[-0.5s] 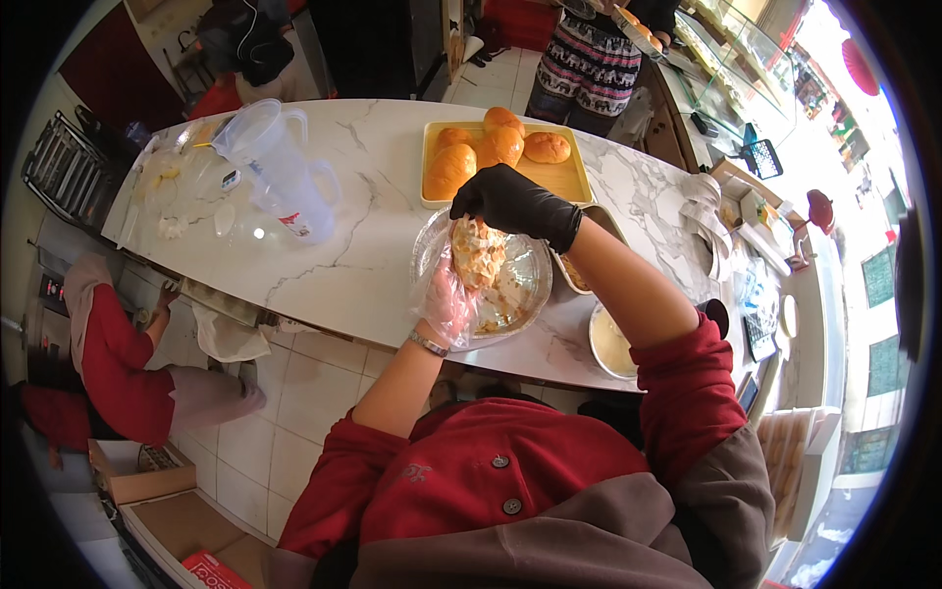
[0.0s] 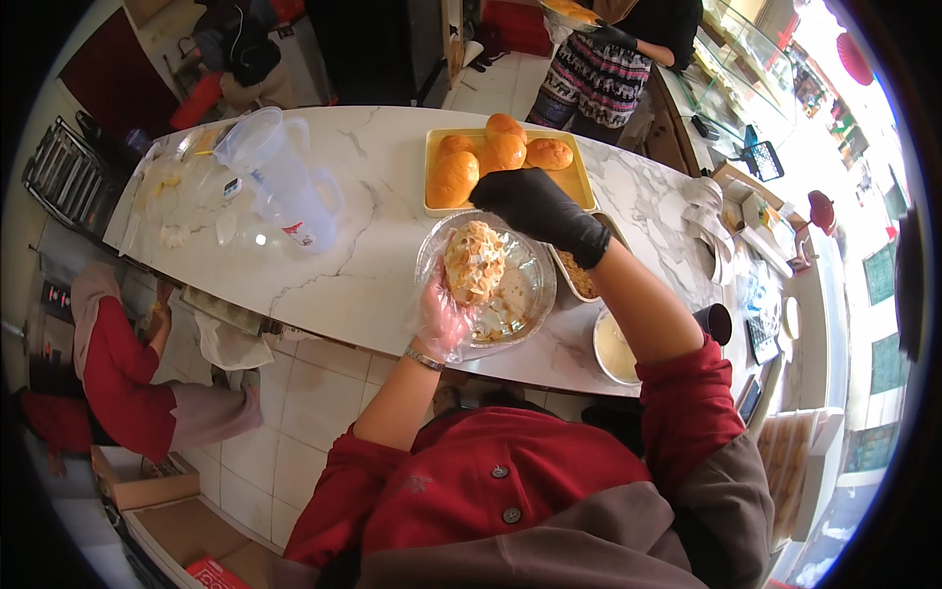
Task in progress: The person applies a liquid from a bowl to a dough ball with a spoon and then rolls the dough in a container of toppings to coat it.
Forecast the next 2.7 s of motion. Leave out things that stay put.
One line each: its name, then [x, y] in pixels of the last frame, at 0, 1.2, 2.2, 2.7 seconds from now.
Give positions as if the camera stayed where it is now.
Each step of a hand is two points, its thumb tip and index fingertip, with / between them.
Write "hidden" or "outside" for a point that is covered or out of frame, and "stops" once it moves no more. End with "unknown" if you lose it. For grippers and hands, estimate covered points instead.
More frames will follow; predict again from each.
bun coated with flaky toppings: [475, 262] [417, 246] [428, 224] [435, 223]
left hand: [440, 256]/[470, 241] [382, 250]/[409, 227] [395, 226]/[420, 204] [403, 221]/[431, 203]
right hand: [494, 211]/[482, 205] [466, 294]/[444, 285] [472, 331]/[441, 324] [493, 365]/[480, 364]

